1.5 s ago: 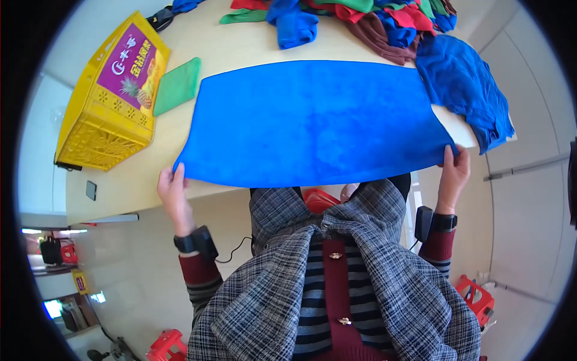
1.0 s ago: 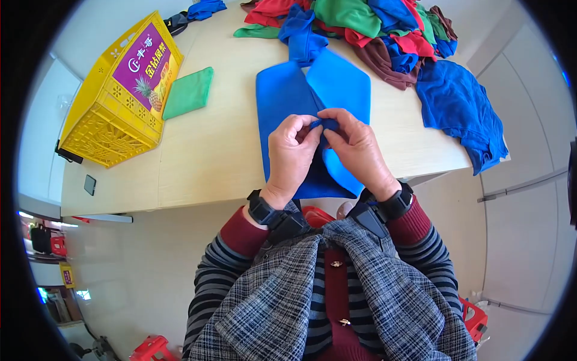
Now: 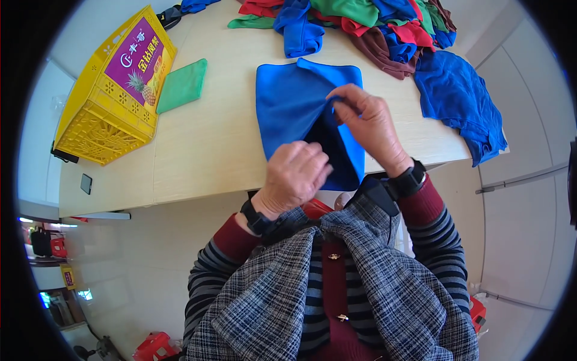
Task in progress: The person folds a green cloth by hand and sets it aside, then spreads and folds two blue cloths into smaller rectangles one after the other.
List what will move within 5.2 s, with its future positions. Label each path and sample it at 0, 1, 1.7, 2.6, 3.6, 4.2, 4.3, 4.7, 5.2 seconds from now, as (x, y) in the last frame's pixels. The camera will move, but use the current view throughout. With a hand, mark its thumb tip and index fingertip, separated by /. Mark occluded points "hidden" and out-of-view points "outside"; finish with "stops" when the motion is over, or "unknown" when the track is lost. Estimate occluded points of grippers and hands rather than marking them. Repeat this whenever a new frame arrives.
blue cloth: (308, 122) (366, 122) (293, 104) (273, 121) (301, 91) (298, 118) (297, 121) (304, 116) (288, 117)
left hand: (324, 166)/(321, 149) (207, 82)/(200, 68) (204, 137)/(209, 125) (247, 190)/(245, 183) (184, 50)/(182, 46) (214, 172)/(225, 162) (211, 172)/(223, 164) (340, 166)/(341, 158) (360, 161)/(355, 159)
right hand: (335, 108)/(328, 101) (469, 73)/(460, 61) (347, 160)/(341, 154) (360, 131)/(353, 124) (432, 55)/(432, 45) (366, 167)/(365, 162) (368, 168)/(369, 163) (373, 169)/(375, 160) (377, 168)/(372, 163)

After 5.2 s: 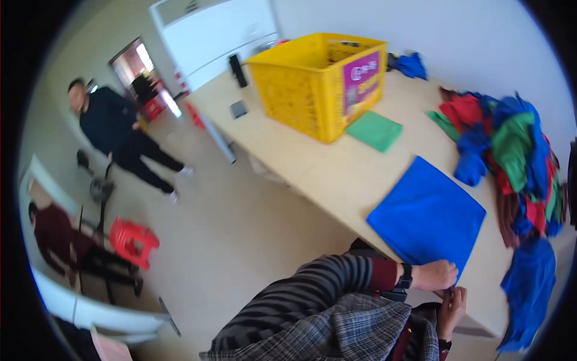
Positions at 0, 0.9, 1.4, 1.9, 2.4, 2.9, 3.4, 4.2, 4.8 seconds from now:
blue cloth: (428, 217) (426, 210) (425, 212) (428, 212) (428, 207) (430, 211) (432, 204) (450, 211) (457, 253)
left hand: (445, 283)/(444, 279) (454, 270)/(451, 270) (453, 272)/(450, 271) (431, 267)/(430, 265) (383, 224)/(379, 225) (379, 230)/(379, 223) (374, 228)/(377, 217) (385, 182)/(386, 180) (424, 134)/(421, 134)
right hand: (450, 297)/(451, 290) (464, 273)/(466, 262) (464, 273)/(463, 267) (469, 274)/(467, 270) (480, 266)/(480, 263) (491, 261)/(492, 259) (492, 240)/(494, 235) (507, 241)/(511, 236) (539, 251)/(540, 240)

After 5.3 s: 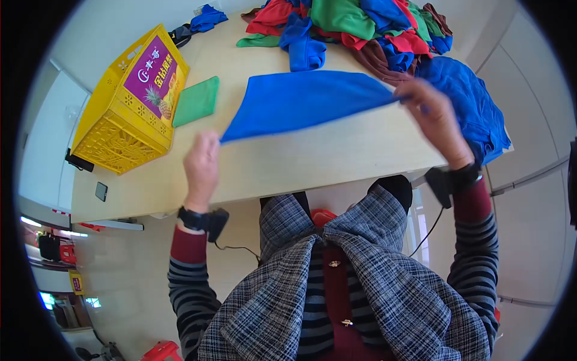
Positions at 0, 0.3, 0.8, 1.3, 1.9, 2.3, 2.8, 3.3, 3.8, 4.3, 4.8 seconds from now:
blue cloth: (307, 101) (306, 137) (310, 134) stops
left hand: (216, 140)/(215, 139) (236, 181)/(234, 181) (286, 114)/(281, 95) (270, 105)/(258, 92) (293, 159)/(283, 136) (293, 153)/(276, 133) (289, 137)/(279, 116) (290, 104)/(281, 90) (269, 115)/(258, 100) (287, 164)/(279, 140) (268, 188)/(263, 160)
right hand: (406, 103)/(400, 94) (372, 168)/(369, 163) (322, 106)/(329, 90) unknown

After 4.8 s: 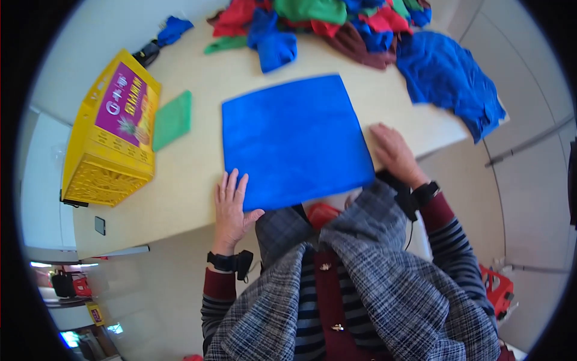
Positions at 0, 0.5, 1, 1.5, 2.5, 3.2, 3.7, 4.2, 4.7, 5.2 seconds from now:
blue cloth: (293, 140) (296, 148) (299, 147) (305, 145) (293, 148) (282, 145) (280, 140) (267, 118) (263, 68) (289, 139)
left hand: (256, 203)/(244, 176) (246, 214)/(246, 202) (313, 203)/(317, 188) (357, 178)/(362, 171) (349, 181)/(358, 174) (251, 201)/(248, 196) (239, 203)/(234, 198) (148, 138)/(144, 134) (142, 93)/(142, 91) (237, 212)/(238, 206)

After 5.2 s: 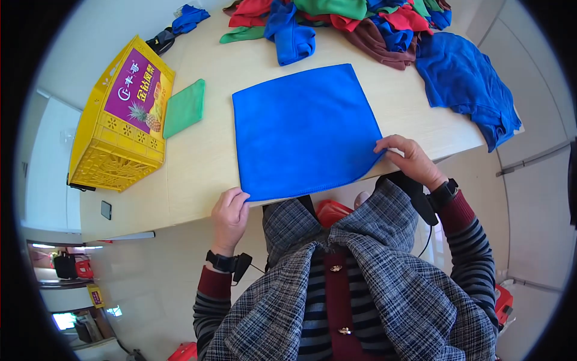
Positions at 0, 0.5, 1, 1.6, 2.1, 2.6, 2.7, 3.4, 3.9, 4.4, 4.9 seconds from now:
blue cloth: (304, 133) (303, 137) (303, 137) (303, 137) (303, 137) (303, 137) (303, 137) (305, 155) (295, 138) (297, 133) (294, 138)
left hand: (246, 203)/(246, 197) (255, 165)/(251, 153) (267, 155)/(253, 131) (276, 107)/(265, 91) (261, 105)/(246, 94) (276, 164)/(263, 143) (271, 175)/(259, 152) (252, 218)/(252, 212) (235, 131)/(231, 132) (239, 137)/(229, 126) (244, 153)/(227, 138)
right hand: (387, 155)/(379, 152) (346, 141)/(342, 128) (344, 122)/(350, 96) (278, 112)/(284, 91) (345, 88)/(355, 70) (324, 155)/(328, 127) (352, 147)/(358, 120) (391, 185)/(376, 173) (354, 102)/(355, 106) (365, 111)/(371, 104) (370, 124)/(371, 108)

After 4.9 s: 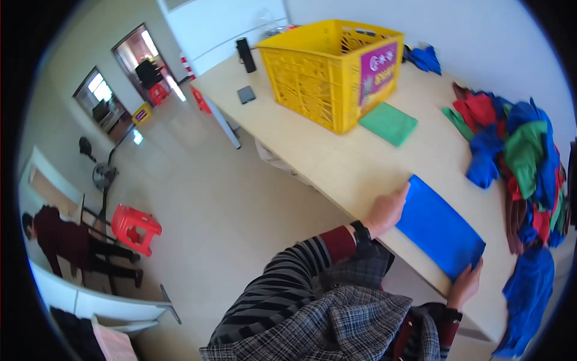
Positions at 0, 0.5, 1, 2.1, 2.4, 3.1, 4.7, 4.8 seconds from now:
left hand: (403, 200)/(406, 180) (401, 201)/(402, 185) (427, 233)/(434, 214) (408, 228)/(412, 204) (417, 232)/(426, 211) (412, 213)/(416, 192) (420, 211)/(427, 194) (418, 224)/(427, 205)
right hand: (472, 265)/(482, 256) (475, 263)/(483, 254) (417, 242)/(432, 226) (450, 266)/(468, 255) (435, 243)/(449, 229) (456, 254)/(472, 244) (450, 246)/(468, 237) (448, 247)/(465, 237)

